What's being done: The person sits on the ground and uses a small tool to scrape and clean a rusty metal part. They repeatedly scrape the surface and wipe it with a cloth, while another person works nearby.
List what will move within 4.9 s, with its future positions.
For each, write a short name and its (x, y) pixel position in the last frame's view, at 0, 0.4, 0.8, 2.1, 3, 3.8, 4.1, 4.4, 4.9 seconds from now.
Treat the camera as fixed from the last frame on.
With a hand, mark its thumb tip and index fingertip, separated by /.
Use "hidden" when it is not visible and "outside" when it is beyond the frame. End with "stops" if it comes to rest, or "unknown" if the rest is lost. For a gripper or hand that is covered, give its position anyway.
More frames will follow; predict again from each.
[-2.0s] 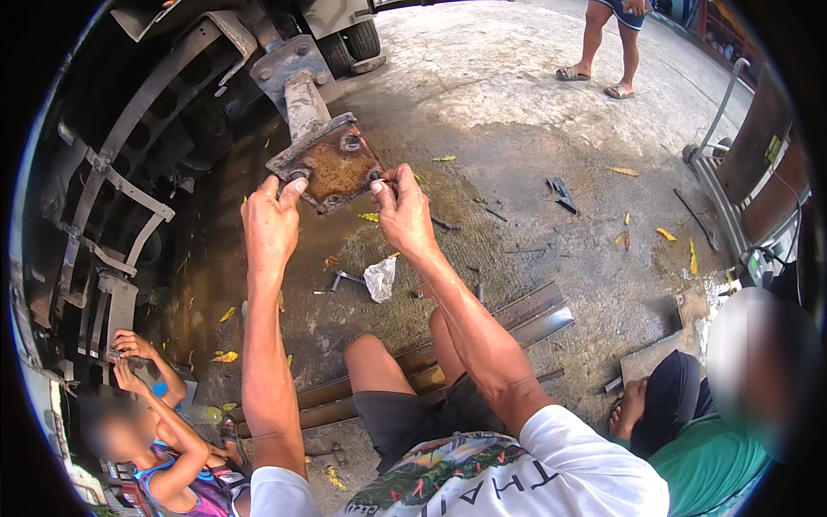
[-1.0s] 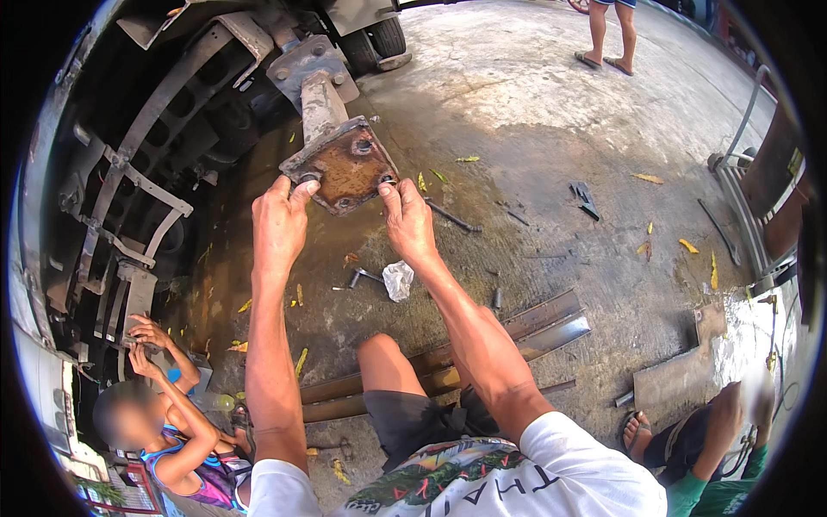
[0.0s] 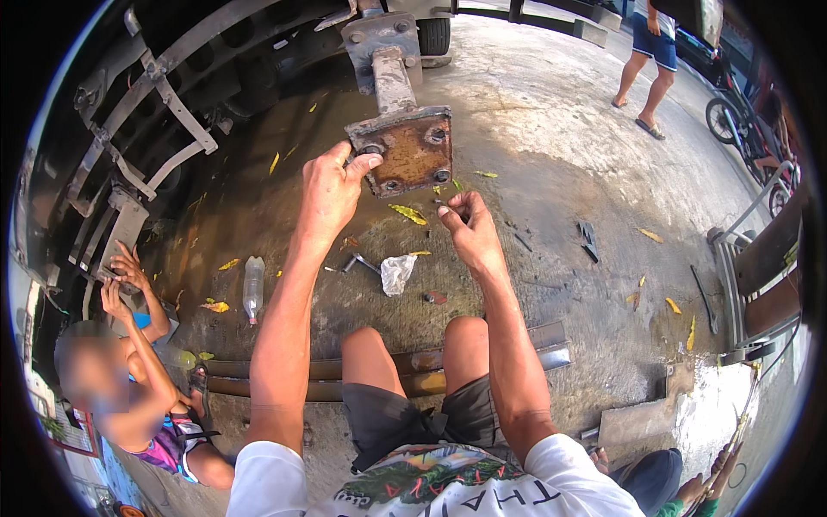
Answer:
rusty square metal plate: (407, 155) (408, 154) (406, 168) (409, 152) (402, 157) (405, 155) (406, 156) (418, 147) (425, 139)
steel bolt with washer: (372, 150) (373, 149) (372, 177) (373, 146) (369, 152) (368, 152) (370, 155) (381, 150) (391, 138)
small metal nut: (439, 204) (448, 243) hidden hidden hidden (467, 140) (374, 87) hidden hidden
left hand: (379, 155)/(360, 153) (384, 154)/(363, 157) (376, 178)/(354, 163) (376, 149)/(347, 154) (374, 152)/(353, 158) (373, 153)/(353, 159) (371, 157)/(357, 163) (385, 156)/(368, 159) (391, 147)/(375, 158)
right hand: (444, 212)/(452, 209) (446, 251)/(441, 239) (446, 235)/(443, 237) (436, 181)/(459, 170) (432, 186)/(444, 169) (472, 137)/(466, 134) (387, 87)/(374, 79) (371, 112)/(360, 115) (394, 109)/(379, 121)

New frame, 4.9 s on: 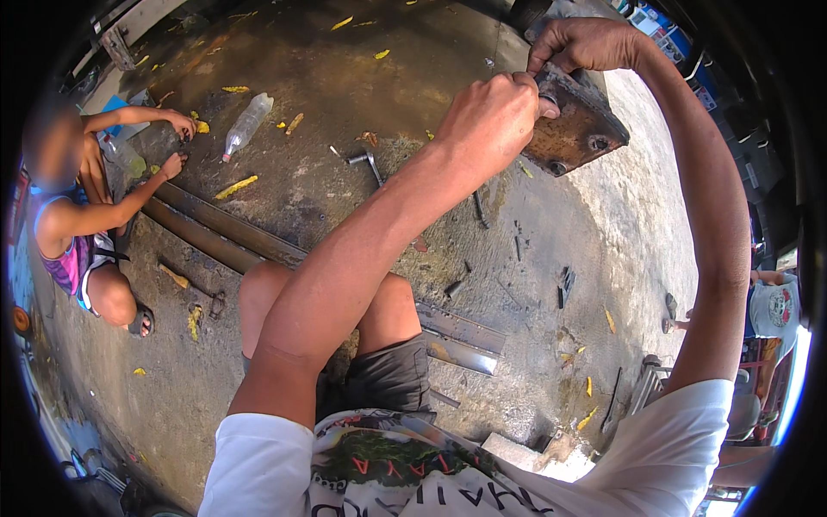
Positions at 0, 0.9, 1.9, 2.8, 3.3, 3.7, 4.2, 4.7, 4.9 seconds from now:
rusty square metal plate: (575, 129) (571, 124) (568, 126) (558, 129) (587, 126) (582, 134) (582, 139) (576, 145) (577, 149)
small metal nut: hidden hidden hidden hidden hidden (619, 142) (557, 105) (556, 114) (557, 123)
left hand: (543, 107)/(514, 100) (535, 97)/(506, 94) (545, 111)/(513, 104) (549, 117)/(526, 93) (553, 136)/(530, 105) (552, 150)/(525, 113) (558, 152)/(526, 125) (557, 159)/(523, 137) (555, 160)/(523, 142)
right hand: (560, 78)/(531, 72) (545, 83)/(527, 84) (467, 244)/(470, 244) (442, 218)/(450, 219) (486, 277)/(484, 271) (624, 154)/(615, 144) (560, 100)/(549, 107) (566, 113)/(548, 120) (566, 121)/(548, 124)

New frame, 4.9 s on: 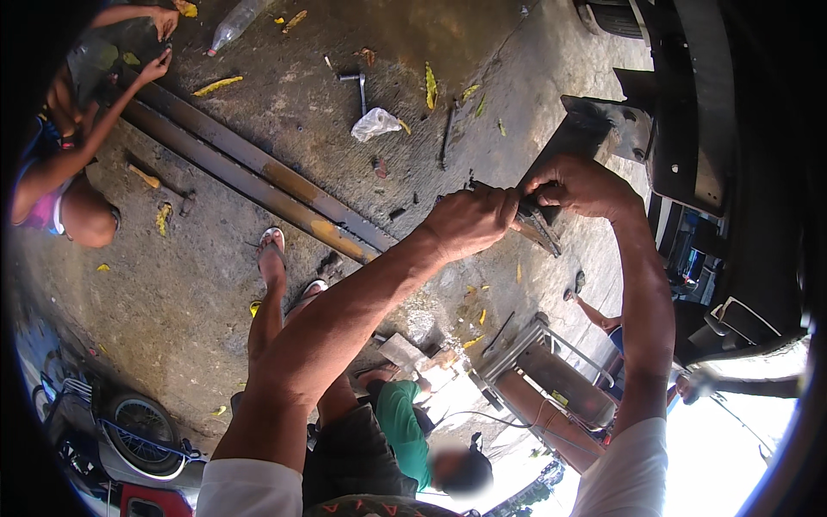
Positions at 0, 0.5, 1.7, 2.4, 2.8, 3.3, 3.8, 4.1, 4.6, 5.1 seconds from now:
right hand: (538, 202)/(525, 191) (529, 207)/(523, 199) (533, 205)/(519, 193) (529, 206)/(519, 194) (532, 208)/(520, 194) (531, 203)/(521, 190) (520, 196)/(519, 190) (522, 195)/(521, 192) (529, 204)/(523, 192) (526, 196)/(519, 185)

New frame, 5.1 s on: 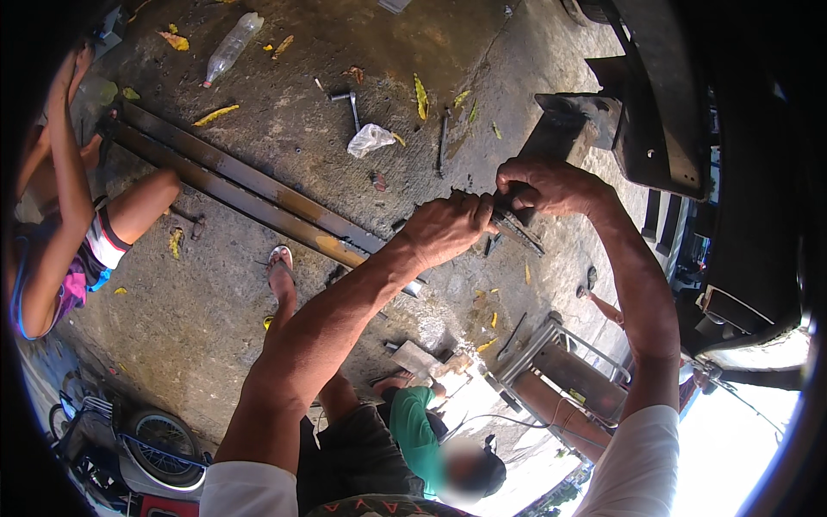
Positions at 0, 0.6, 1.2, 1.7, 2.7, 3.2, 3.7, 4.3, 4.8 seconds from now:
left hand: (491, 229)/(478, 199) (490, 229)/(474, 201) (487, 229)/(474, 201) (489, 231)/(475, 204) (471, 219)/(461, 177) (403, 300)/(438, 304) (421, 344)/(435, 348) (406, 382)/(395, 396) (388, 388)/(382, 380)
right hand: (507, 199)/(501, 188) (505, 199)/(503, 192) (504, 203)/(502, 189) (507, 209)/(502, 198) (485, 318)/(479, 313) (463, 368)/(459, 360) (431, 387)/(436, 370) (400, 412)/(406, 401) (413, 389)/(409, 380)

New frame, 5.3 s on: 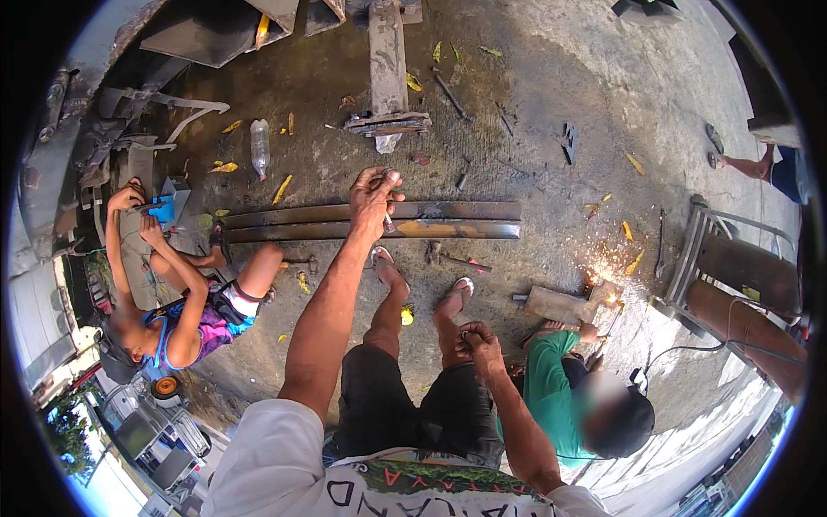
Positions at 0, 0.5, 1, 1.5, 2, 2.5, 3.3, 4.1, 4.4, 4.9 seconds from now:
rusty square metal plate: (389, 127) (389, 127) (389, 127) (389, 127) (389, 127) (389, 127) (389, 127) (411, 132) stops
steel bolt with washer: (386, 181) (385, 154) (379, 150) (379, 156) (383, 147) (381, 151) (397, 158) (412, 142) (411, 146) (416, 148)
left hand: (397, 173)/(390, 174) (393, 157)/(386, 151) (386, 154)/(382, 143) (382, 159)/(381, 149) (383, 156)/(386, 143) (382, 156)/(383, 145) (401, 153)/(400, 146) (401, 143)/(407, 124) (401, 142)/(403, 131) (401, 146)/(401, 137)
right hand: (467, 333)/(461, 329) (461, 343)/(456, 342) (463, 348)/(459, 346) (463, 349)/(459, 347) (464, 349)/(460, 347) (457, 338)/(453, 340) (408, 147)/(398, 161) (413, 145)/(410, 152) stops

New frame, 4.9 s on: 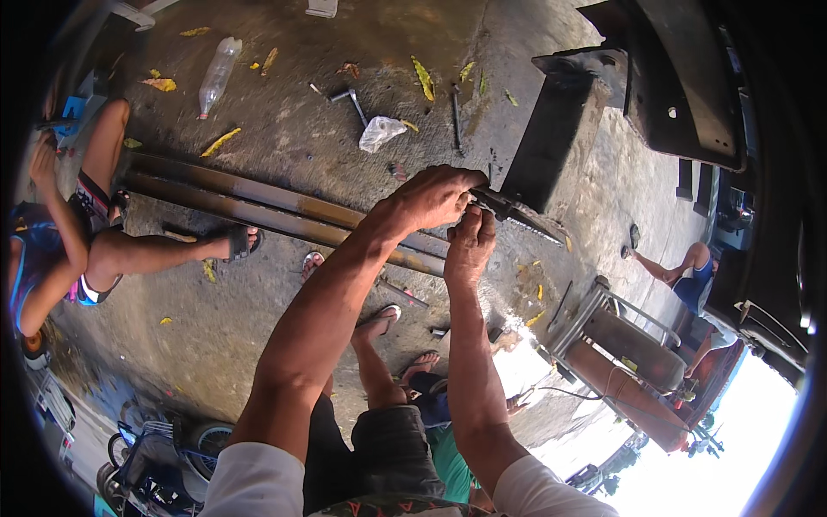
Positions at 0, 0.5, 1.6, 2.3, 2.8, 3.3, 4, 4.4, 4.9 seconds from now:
rusty square metal plate: (514, 215) (515, 219) (510, 220) (504, 206) (489, 192) (464, 181) (477, 188) stops
steel bolt with washer: (473, 207) (473, 211) (475, 213) (462, 213) (476, 280) (494, 255) (510, 214) (512, 217) hidden
left hand: (466, 200)/(472, 191) (466, 199)/(475, 191) (467, 207)/(472, 187) (485, 206)/(462, 181) (474, 202)/(441, 179) (489, 204)/(485, 207) (481, 200)/(488, 205) (481, 201)/(486, 211) (483, 199)/(480, 201)
right hand: (478, 205)/(463, 204) (477, 210)/(463, 209) (473, 209)/(465, 217) (460, 208)/(449, 206) (474, 287)/(468, 284) (499, 264)/(481, 264) (515, 218)/(496, 219) (517, 218)/(498, 220) (513, 222)/(534, 199)

